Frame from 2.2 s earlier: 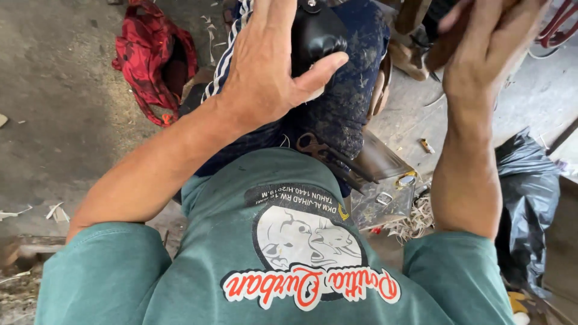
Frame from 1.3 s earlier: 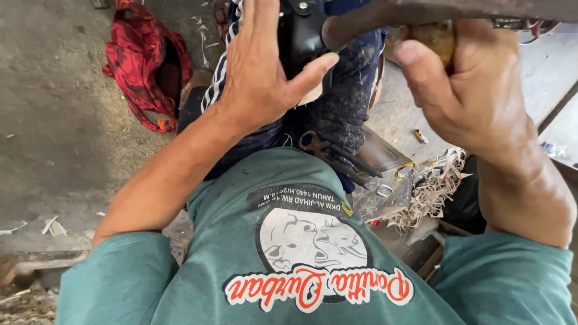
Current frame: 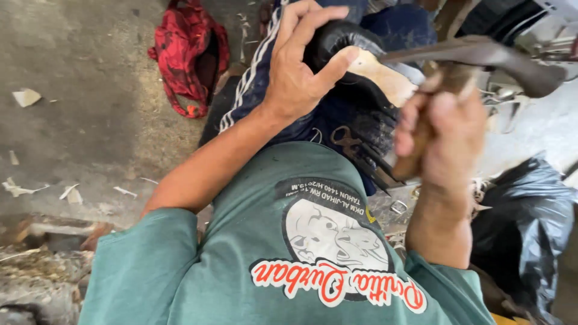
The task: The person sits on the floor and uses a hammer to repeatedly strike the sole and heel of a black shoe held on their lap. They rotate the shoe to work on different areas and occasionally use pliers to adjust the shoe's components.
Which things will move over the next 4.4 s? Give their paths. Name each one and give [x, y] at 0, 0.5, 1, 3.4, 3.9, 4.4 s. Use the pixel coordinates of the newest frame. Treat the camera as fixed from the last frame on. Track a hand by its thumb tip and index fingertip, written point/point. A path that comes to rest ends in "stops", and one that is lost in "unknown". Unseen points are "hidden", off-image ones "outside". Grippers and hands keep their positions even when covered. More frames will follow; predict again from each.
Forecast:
black shoe on a wooden last: [363, 65] [341, 62] [334, 57] hidden hidden hidden
cobbler's hammer with wooden handle: [447, 77] [379, 74] [378, 68] [383, 76] [405, 61] [502, 125]
left hand: [348, 44]/[337, 12] [343, 50]/[333, 27] [341, 49]/[335, 28] unknown
right hand: [441, 92]/[423, 94] [371, 88]/[372, 80] [362, 79]/[364, 86] [392, 86]/[394, 98] [415, 69]/[404, 87] [484, 123]/[479, 116]

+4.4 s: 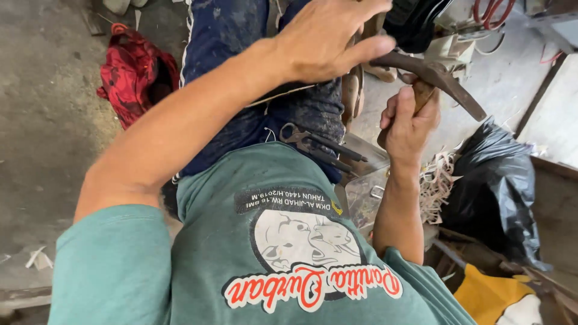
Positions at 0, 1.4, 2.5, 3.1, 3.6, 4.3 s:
black shoe on a wooden last: hidden [295, 74] [294, 66] [300, 61] [306, 53] [310, 47]
cobbler's hammer with wooden handle: [424, 86] [396, 84] [489, 159] [414, 77] [449, 84] [392, 72]
right hand: [410, 88]/[405, 83] [381, 86]/[378, 104] [540, 193]/[507, 148] [408, 78]/[396, 84] [437, 80]/[424, 81] [376, 77]/[364, 82]

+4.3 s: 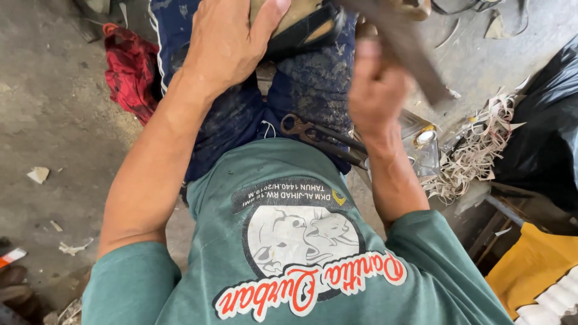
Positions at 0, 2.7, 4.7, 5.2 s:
black shoe on a wooden last: [280, 27] [239, 39] hidden [232, 47]
metal pincer pliers with black handles: [321, 135] [321, 135] [301, 138] [303, 135]
left hand: [272, 2]/outside [208, 27]/[262, 17] unknown
right hand: [367, 51]/[356, 58] outside [317, 172]/[310, 165] [313, 171]/[315, 163]

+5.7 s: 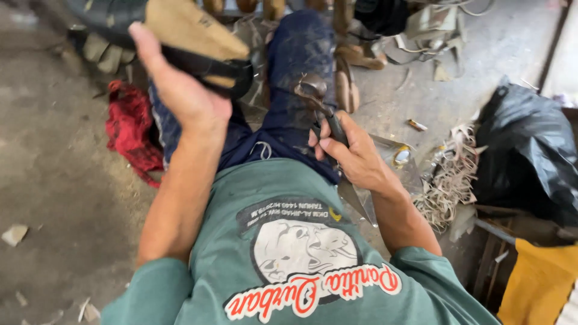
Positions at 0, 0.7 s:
black shoe on a wooden last: [172, 38] [233, 69]
metal pincer pliers with black handles: [323, 113] [309, 152]
left hand: [136, 35]/[155, 9] [235, 67]/[230, 61]

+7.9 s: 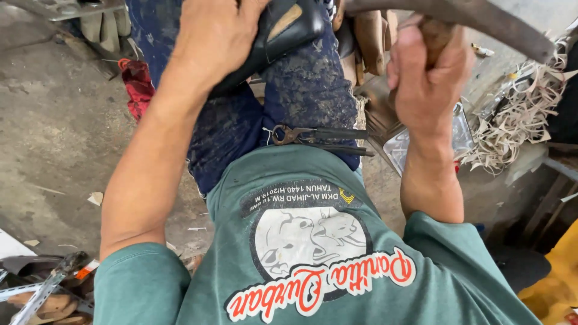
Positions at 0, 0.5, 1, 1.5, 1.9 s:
black shoe on a wooden last: [266, 41] [257, 44] [247, 48] [251, 38] [254, 26]
cobbler's hammer with wooden handle: [438, 25] [472, 27] [372, 32] [392, 4] outside
right hand: [405, 28]/[399, 31] [436, 33]/[424, 36] [352, 37]/[363, 35] [381, 11]/[374, 16] [384, 1]/[378, 23]

